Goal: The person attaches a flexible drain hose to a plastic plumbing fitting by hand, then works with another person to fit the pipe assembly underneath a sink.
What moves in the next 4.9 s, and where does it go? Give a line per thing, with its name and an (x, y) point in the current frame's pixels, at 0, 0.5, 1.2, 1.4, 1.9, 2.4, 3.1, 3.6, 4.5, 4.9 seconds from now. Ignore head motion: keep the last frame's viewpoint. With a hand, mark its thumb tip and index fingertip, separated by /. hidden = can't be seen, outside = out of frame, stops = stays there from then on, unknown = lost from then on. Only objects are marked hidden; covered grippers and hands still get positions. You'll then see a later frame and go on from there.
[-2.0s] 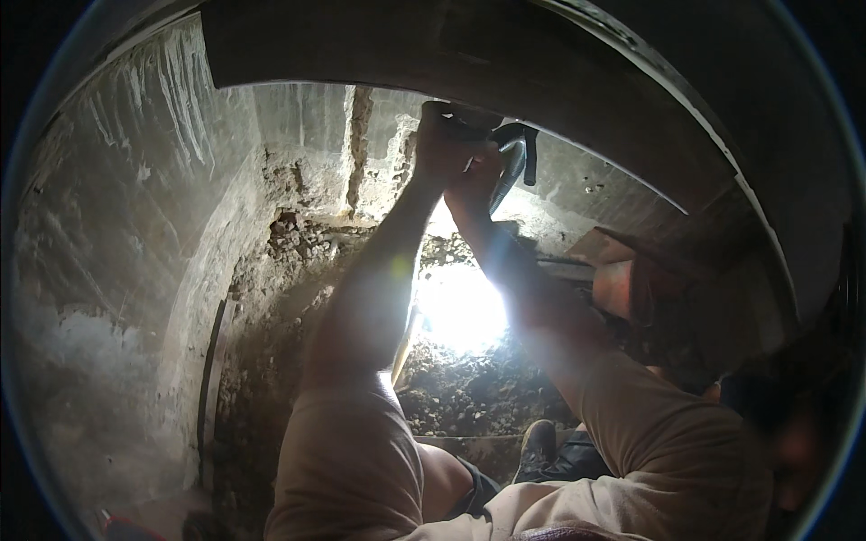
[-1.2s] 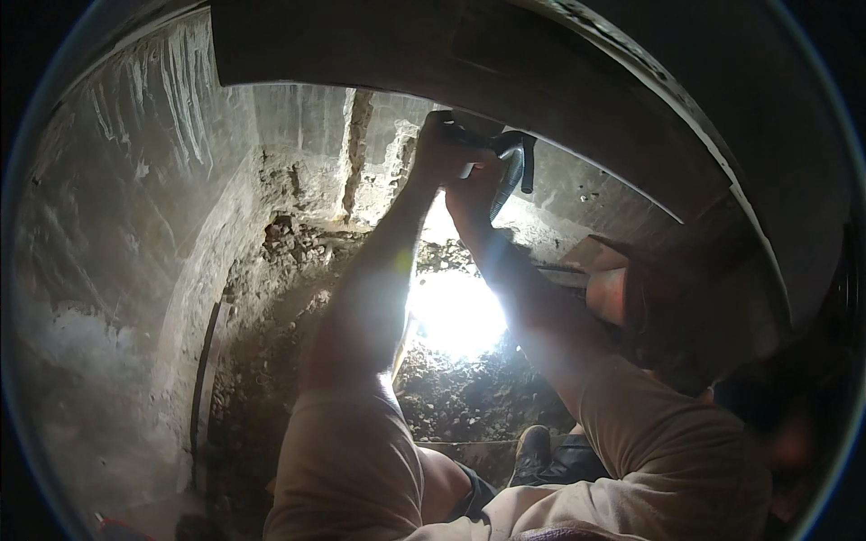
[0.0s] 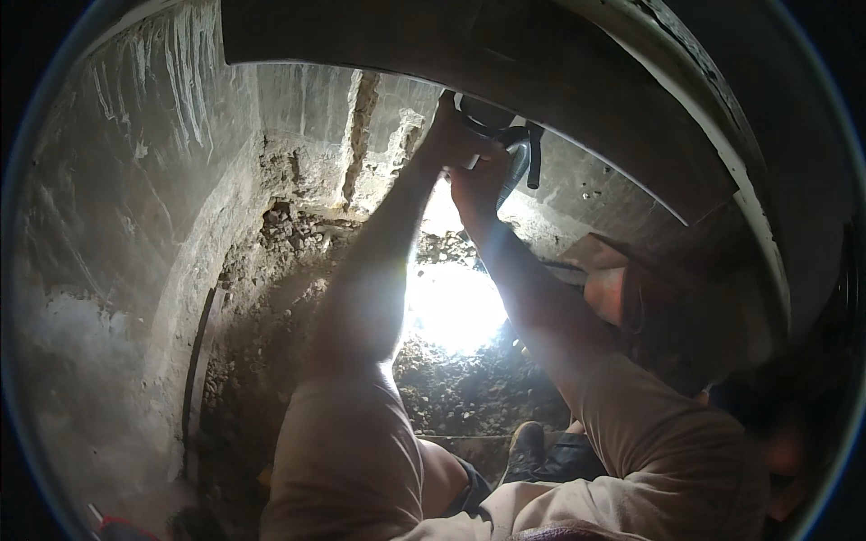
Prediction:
gray drain trap with corrugated hose: (516, 157) (501, 159) (502, 152) (503, 158) (487, 160) (522, 159) (494, 159) (489, 156) (493, 155) (504, 154)
left hand: (483, 129)/(443, 81) (492, 147)/(455, 91) (488, 135)/(443, 78) (493, 151)/(444, 90) (481, 147)/(430, 104) (496, 140)/(455, 92) (470, 139)/(472, 119) (458, 160)/(452, 108) (462, 145)/(468, 128) (480, 146)/(474, 121)
right hand: (451, 150)/(470, 144) (443, 158)/(454, 150) (434, 153)/(459, 136) (440, 161)/(467, 149) (443, 153)/(447, 134) (464, 154)/(474, 155) (431, 154)/(448, 148) (424, 156)/(457, 148) (429, 157)/(459, 150) (440, 157)/(471, 152)

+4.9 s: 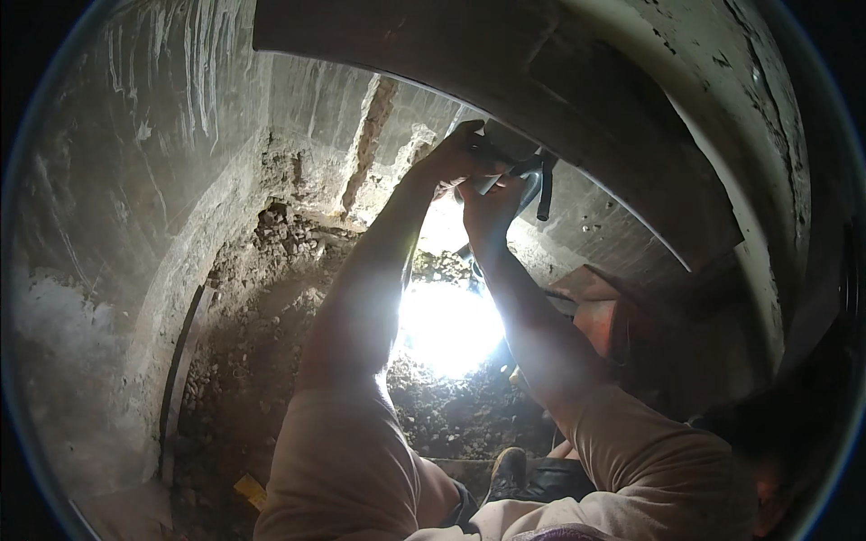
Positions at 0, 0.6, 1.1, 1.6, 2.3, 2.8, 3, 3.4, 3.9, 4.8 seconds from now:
left hand: (505, 173)/(500, 146) (492, 178)/(463, 114) (486, 152)/(498, 140) (520, 166)/(485, 134) (495, 170)/(507, 142) (495, 161)/(500, 136) (510, 171)/(494, 134) (478, 137)/(494, 137) (483, 138)/(505, 142) (516, 159)/(527, 143)
right hand: (463, 178)/(493, 177) (450, 186)/(485, 174) (463, 178)/(496, 173) (468, 178)/(496, 172) (457, 182)/(493, 177) (457, 182)/(495, 168) (464, 183)/(500, 169) (479, 176)/(513, 166) (483, 169)/(509, 175) (490, 175)/(523, 163)

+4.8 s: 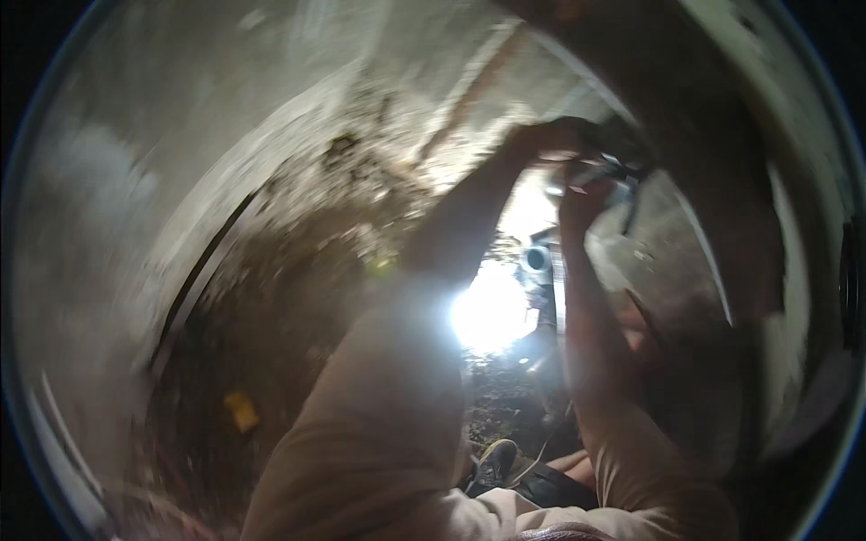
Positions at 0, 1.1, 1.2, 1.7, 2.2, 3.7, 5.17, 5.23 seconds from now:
gray drain trap with corrugated hose: (602, 179) (610, 175) (622, 184) (589, 178) (599, 175) (584, 172) (556, 172) (566, 173)
left hand: (600, 165)/(611, 154) (612, 160)/(603, 135) (611, 170)/(609, 151) (590, 167)/(559, 108) (586, 167)/(582, 151) (580, 136)/(590, 130) (550, 180)/(553, 154) (546, 179)/(548, 154)
right hand: (566, 172)/(601, 171) (571, 163)/(582, 165) (576, 165)/(591, 168) (552, 168)/(565, 161) (549, 164)/(572, 171) (549, 167)/(572, 189) (586, 172)/(591, 179) (585, 166)/(583, 173)

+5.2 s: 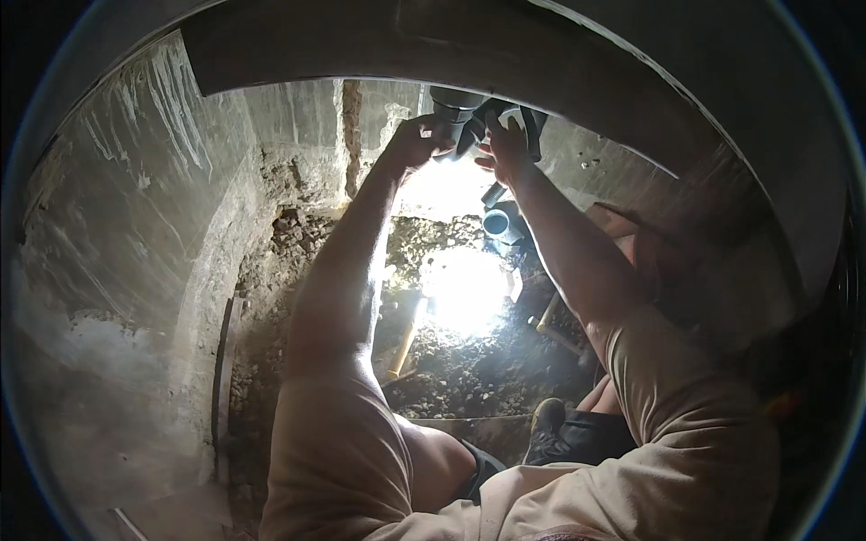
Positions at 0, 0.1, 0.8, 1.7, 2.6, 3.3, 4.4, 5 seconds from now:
gray drain trap with corrugated hose: (470, 133) (479, 128) (467, 129) (490, 123) (488, 126) (491, 128) (501, 137) (501, 137)
thin black overflow hose: (532, 134) (532, 134) (535, 111) (554, 121) (542, 109) (562, 126) (555, 121) (555, 121)
left hand: (463, 144)/(457, 119) (459, 145)/(453, 121) (444, 149)/(433, 123) (478, 146)/(460, 125) (474, 154)/(458, 124) (470, 151)/(461, 126) (385, 188)/(387, 176) (351, 226)/(339, 218)
right hand: (498, 117)/(511, 120) (493, 113)/(499, 119) (498, 97)/(510, 101) (500, 91)/(503, 103) (496, 103)/(498, 112) (501, 107)/(502, 114) (545, 233)/(552, 239) (584, 228)/(597, 216)

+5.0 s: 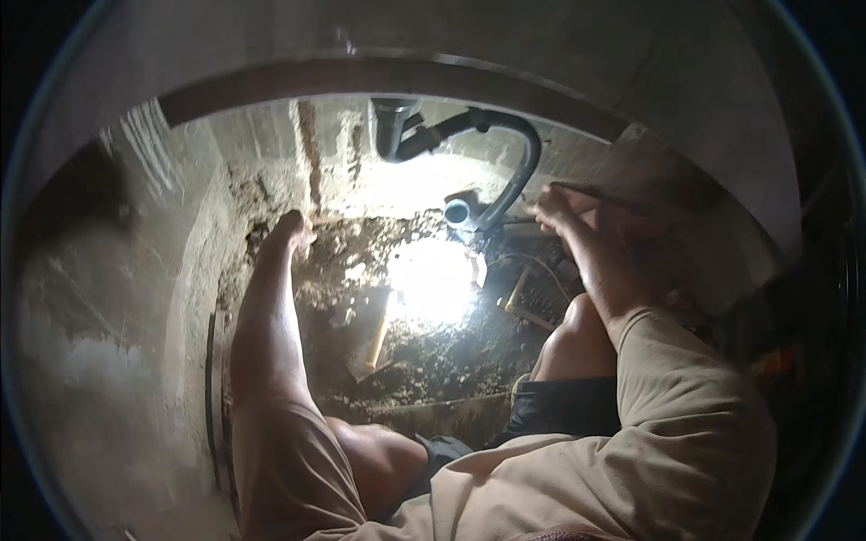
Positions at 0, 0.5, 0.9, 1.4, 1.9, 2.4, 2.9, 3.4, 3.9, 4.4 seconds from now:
thin black overflow hose: (479, 119) (479, 119) (479, 119) (479, 119) (479, 119) (479, 119) (479, 119) (467, 105) (516, 97) (522, 97)
left hand: (308, 243)/(297, 237) (316, 217)/(314, 215) (325, 214)/(315, 219) (312, 241)/(305, 243) (315, 251)/(316, 247) (315, 247)/(308, 248) (323, 239)/(313, 252) stops
right hand: (526, 206)/(539, 192) (553, 229)/(557, 229) (531, 212)/(533, 210) (536, 219)/(540, 214) (540, 225)/(544, 222) (528, 201)/(536, 206) (509, 127)/(507, 113) (487, 118)/(484, 110) (546, 100)/(550, 99) (551, 115)/(559, 109)

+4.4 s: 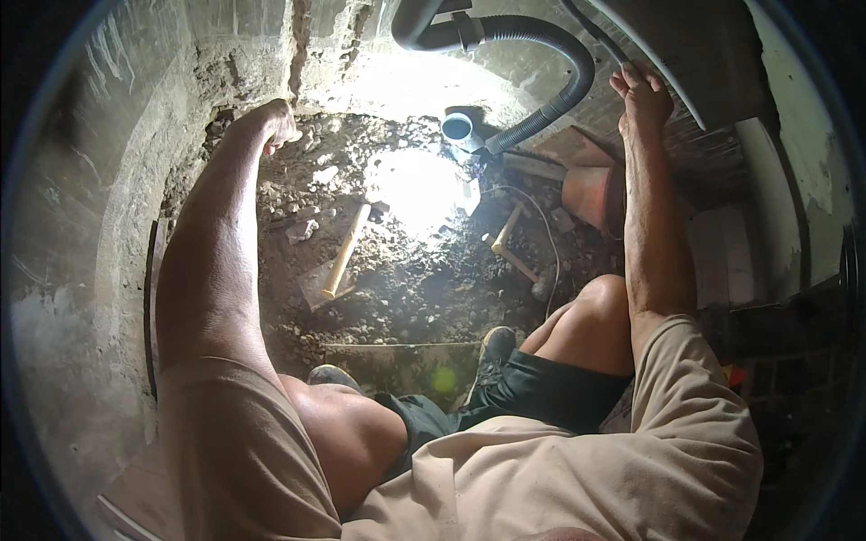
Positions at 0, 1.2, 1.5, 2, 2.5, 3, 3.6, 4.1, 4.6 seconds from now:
thin black overflow hose: (598, 34) (581, 35) (576, 32) (583, 38) (585, 37) (587, 42) (571, 27) hidden hidden
left hand: (294, 133)/(280, 144) (298, 138)/(286, 146) (293, 142)/(281, 146) (299, 138)/(286, 143) (289, 140)/(276, 142) (292, 142)/(279, 146) (287, 146)/(272, 145) (317, 139)/(312, 130) (337, 120)/(332, 108)
right hand: (622, 66)/(630, 64) (606, 63)/(610, 68) (595, 60)/(600, 63) (601, 61)/(604, 65) (601, 56)/(604, 59) (601, 59)/(605, 61) (596, 54)/(599, 59) (598, 72)/(595, 72) (608, 69)/(602, 69)

